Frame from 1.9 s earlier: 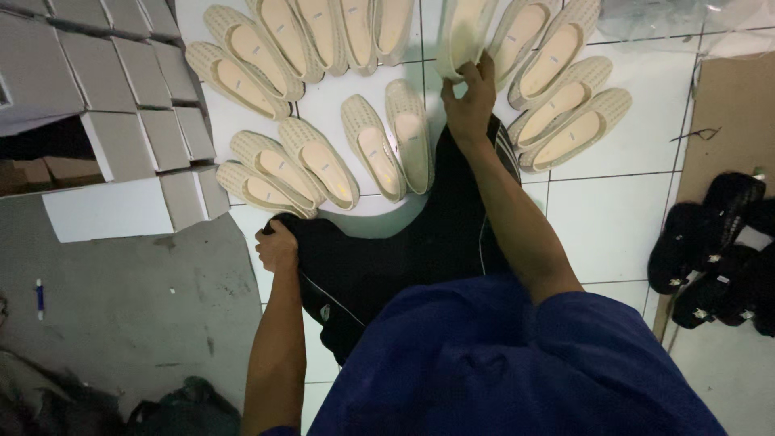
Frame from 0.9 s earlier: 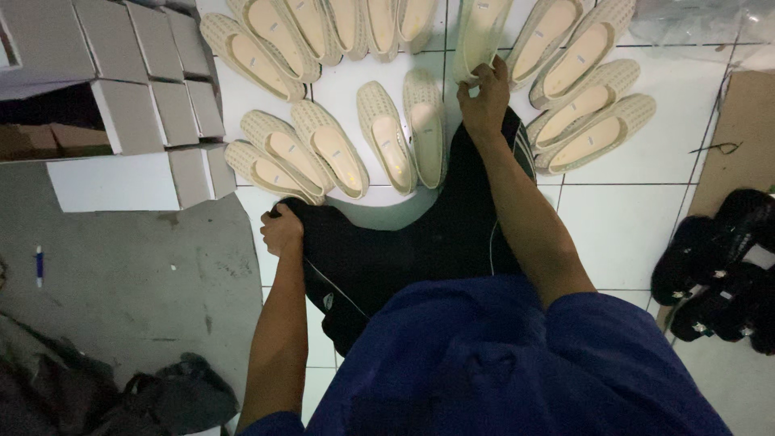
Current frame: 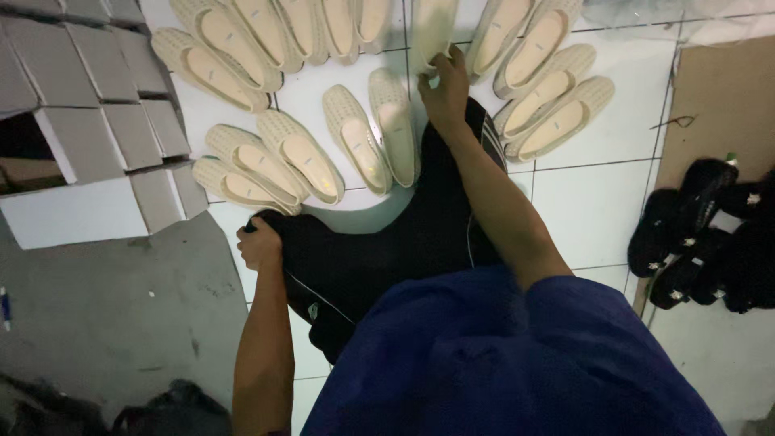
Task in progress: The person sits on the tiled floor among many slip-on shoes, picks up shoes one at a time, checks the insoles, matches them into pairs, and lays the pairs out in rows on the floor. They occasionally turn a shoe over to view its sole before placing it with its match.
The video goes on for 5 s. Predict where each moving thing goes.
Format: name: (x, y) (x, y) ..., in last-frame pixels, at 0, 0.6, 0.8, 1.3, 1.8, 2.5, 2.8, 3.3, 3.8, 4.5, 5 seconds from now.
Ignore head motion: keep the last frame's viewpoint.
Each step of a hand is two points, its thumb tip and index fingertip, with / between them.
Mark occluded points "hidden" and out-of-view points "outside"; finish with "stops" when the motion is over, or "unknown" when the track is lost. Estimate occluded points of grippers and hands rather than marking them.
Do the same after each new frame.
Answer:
beige woven slip-on shoe: (432, 29) (412, 27) stops
beige woven slip-on shoe: (498, 31) (498, 31) (498, 31) (498, 31) (498, 31) (496, 46) (482, 44) (481, 41) (481, 41) (484, 37) (494, 39)
beige woven slip-on shoe: (536, 46) (536, 46) (536, 46) (536, 46) (538, 52) (534, 50) (516, 48) (517, 47) (517, 47) (521, 39) (531, 36)
beige woven slip-on shoe: (544, 93) (544, 93) (544, 93) (544, 93) (544, 93) (544, 93) (544, 93) (547, 85) (589, 134) (582, 138) (582, 138)
beige woven slip-on shoe: (562, 120) (562, 120) (562, 120) (562, 120) (562, 120) (562, 120) (562, 120) (577, 109) (617, 154) (600, 161) (600, 161)
left hand: (255, 215)/(239, 229) (252, 216)/(240, 231) (253, 216)/(240, 231) (252, 214)/(239, 229) (251, 215)/(239, 229) (250, 214)/(240, 229) (251, 213)/(241, 228) (250, 211)/(240, 227) (253, 211)/(238, 224) (252, 211)/(239, 226) (255, 203)/(217, 197)
right hand: (417, 72)/(428, 57) (393, 59)/(400, 13) (420, 70)/(426, 29) (488, 92)/(522, 45) (490, 89)/(509, 50) (466, 73)/(481, 60) (474, 54)/(483, 54) (532, 96)/(590, 97) (597, 153)/(632, 145) (459, 68)/(472, 51) (483, 79)/(498, 65)

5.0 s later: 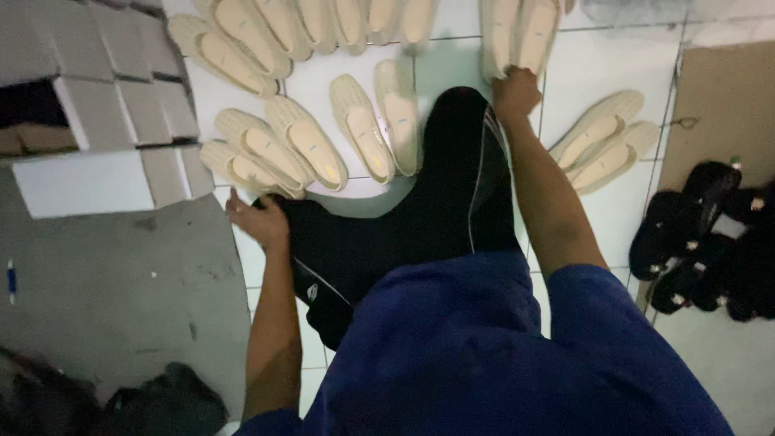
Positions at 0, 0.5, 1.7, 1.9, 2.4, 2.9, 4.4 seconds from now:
beige woven slip-on shoe: (500, 34) (482, 48) (482, 48) (482, 48) (482, 48) (482, 48) (504, 37)
beige woven slip-on shoe: (362, 128) (357, 124) (605, 45) (580, 68) (566, 81) stops
beige woven slip-on shoe: (398, 117) (395, 114) (619, 79) (603, 90) (591, 100) stops
beige woven slip-on shoe: (306, 143) (306, 143) (306, 143) (306, 143) (306, 143) (295, 137) (391, 108)
beige woven slip-on shoe: (263, 148) (263, 148) (263, 148) (263, 148) (263, 148) (257, 140) (358, 130)
beige woven slip-on shoe: (248, 171) (248, 171) (248, 171) (248, 171) (248, 171) (239, 165) (328, 143)
left hand: (260, 189)/(224, 181) (349, 165)/(344, 149) (349, 161)/(342, 150) (350, 162)/(344, 150) (357, 169)/(352, 153) (318, 175)/(284, 160) (337, 166)/(314, 144)
right hand: (489, 74)/(504, 61) (378, 70)/(374, 59) (610, 54)/(622, 59) (537, 91)/(567, 74) (506, 96)/(524, 55) (321, 212)/(286, 162) (467, 66)/(466, 55)

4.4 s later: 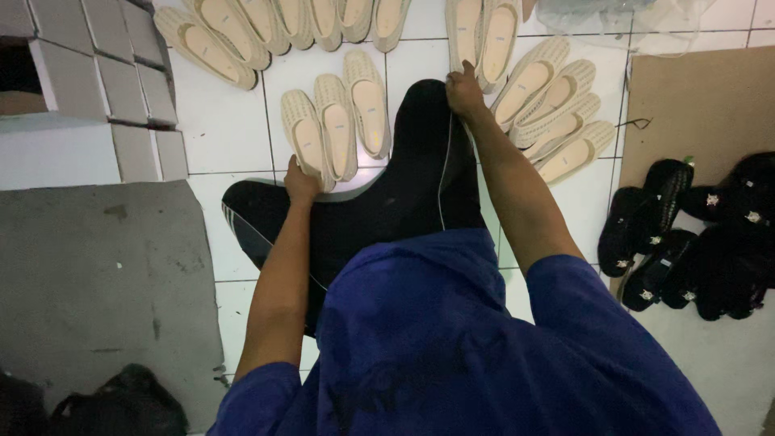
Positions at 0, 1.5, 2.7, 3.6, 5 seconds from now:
beige woven slip-on shoe: (465, 33) (456, 47) (456, 49) (460, 42) (348, 101)
beige woven slip-on shoe: (335, 126) (335, 126) (335, 126) (329, 124) (289, 131)
beige woven slip-on shoe: (305, 137) (300, 130) (300, 130) (293, 125) (255, 145)
left hand: (313, 159)/(292, 137) (308, 159)/(296, 143) (306, 161)/(297, 144) (321, 156)/(317, 163) (304, 160)/(296, 166)
right hand: (433, 62)/(433, 53) (430, 61)/(429, 62) (429, 60)/(431, 62) (427, 67)/(430, 67) (471, 59)/(492, 21)

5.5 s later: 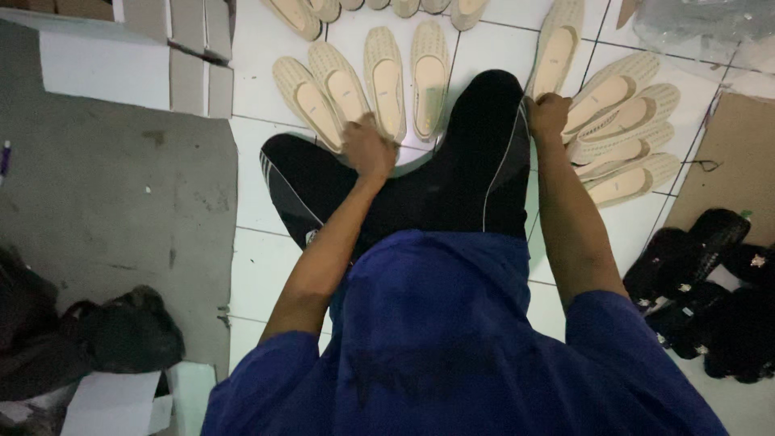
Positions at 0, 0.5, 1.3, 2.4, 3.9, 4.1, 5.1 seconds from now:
beige woven slip-on shoe: (556, 53) (559, 40) (401, 71) (408, 71) (404, 81) (407, 85) (438, 65)
beige woven slip-on shoe: (385, 82) (377, 92) (295, 162) (319, 139) (339, 127) (341, 133) (354, 114)
left hand: (391, 138)/(367, 108) (403, 119)/(405, 115) (386, 131)/(384, 109) (394, 139)/(389, 112) (386, 135)/(386, 115) (388, 135)/(388, 117) (395, 140)/(391, 118)
right hand: (518, 81)/(533, 91) (551, 79)/(547, 82) (404, 137)/(399, 109) (418, 143)/(414, 119) (412, 141)/(409, 123) (412, 141)/(409, 121) (453, 126)/(450, 110)

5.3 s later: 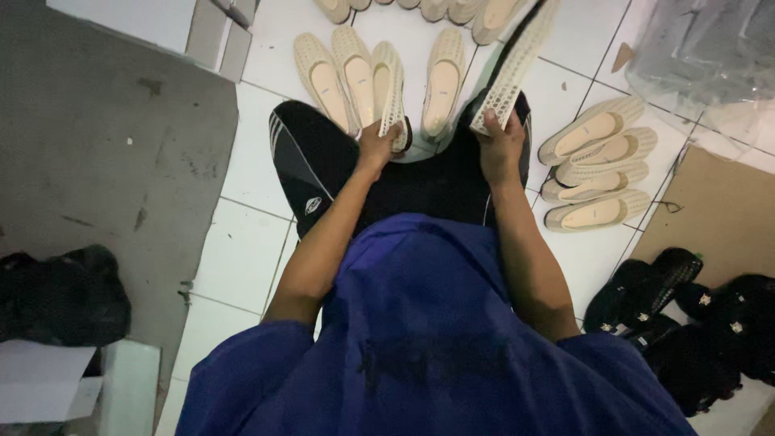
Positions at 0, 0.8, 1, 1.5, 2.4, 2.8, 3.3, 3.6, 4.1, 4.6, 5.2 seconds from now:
beige woven slip-on shoe: (516, 63) (500, 64) (497, 63) (498, 65) (370, 79) (361, 77) (354, 79) (357, 78) (357, 81) (360, 82) (363, 79)
beige woven slip-on shoe: (390, 92) (395, 48) stops
left hand: (403, 123)/(404, 121) (380, 125)/(376, 120) (379, 121)/(375, 112) (376, 107)/(359, 79) (382, 123)/(355, 76) (374, 119)/(349, 75) (369, 118)/(354, 82) (368, 114)/(355, 84) (367, 119)/(354, 84) (369, 120)/(351, 81) (369, 110)/(354, 73)
right hand: (487, 114)/(487, 103) (484, 101)/(487, 93) (480, 101)/(483, 91) (483, 104)/(485, 93) (396, 107)/(390, 84) (388, 96)/(382, 76) (383, 101)/(377, 78) (382, 100)/(375, 79) (380, 105)/(377, 83) (381, 107)/(379, 87) (382, 96)/(378, 80)

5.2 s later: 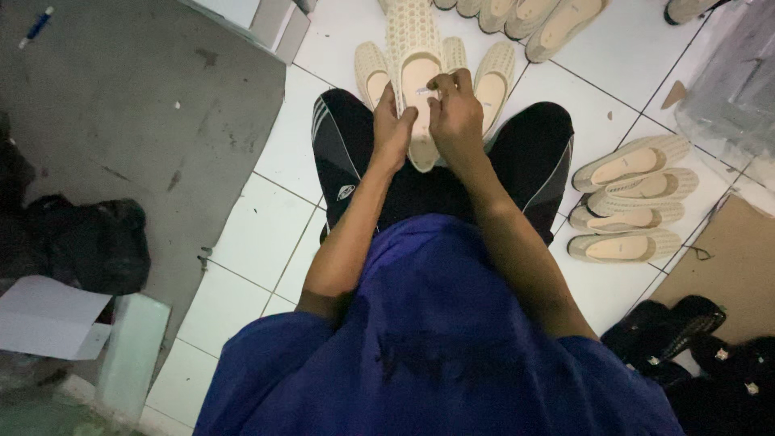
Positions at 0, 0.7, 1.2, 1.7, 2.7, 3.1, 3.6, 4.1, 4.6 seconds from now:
beige woven slip-on shoe: (417, 80) (420, 81) (420, 81) (423, 96) (429, 92) (430, 89) (436, 76) stops
left hand: (415, 111)/(407, 73) (416, 110)/(409, 75) (419, 113)/(407, 77) (419, 127)/(409, 89) (425, 124)/(405, 87) (430, 121)/(414, 83) (405, 95)/(420, 78) (410, 97)/(424, 90) (413, 96)/(425, 95)
right hand: (433, 99)/(432, 82) (436, 100)/(433, 84) (438, 102)/(436, 90) (439, 115)/(437, 106) (439, 112)/(437, 107) (446, 109)/(440, 105) (446, 97)/(451, 82) (436, 90)/(440, 84) (444, 87)/(445, 71)

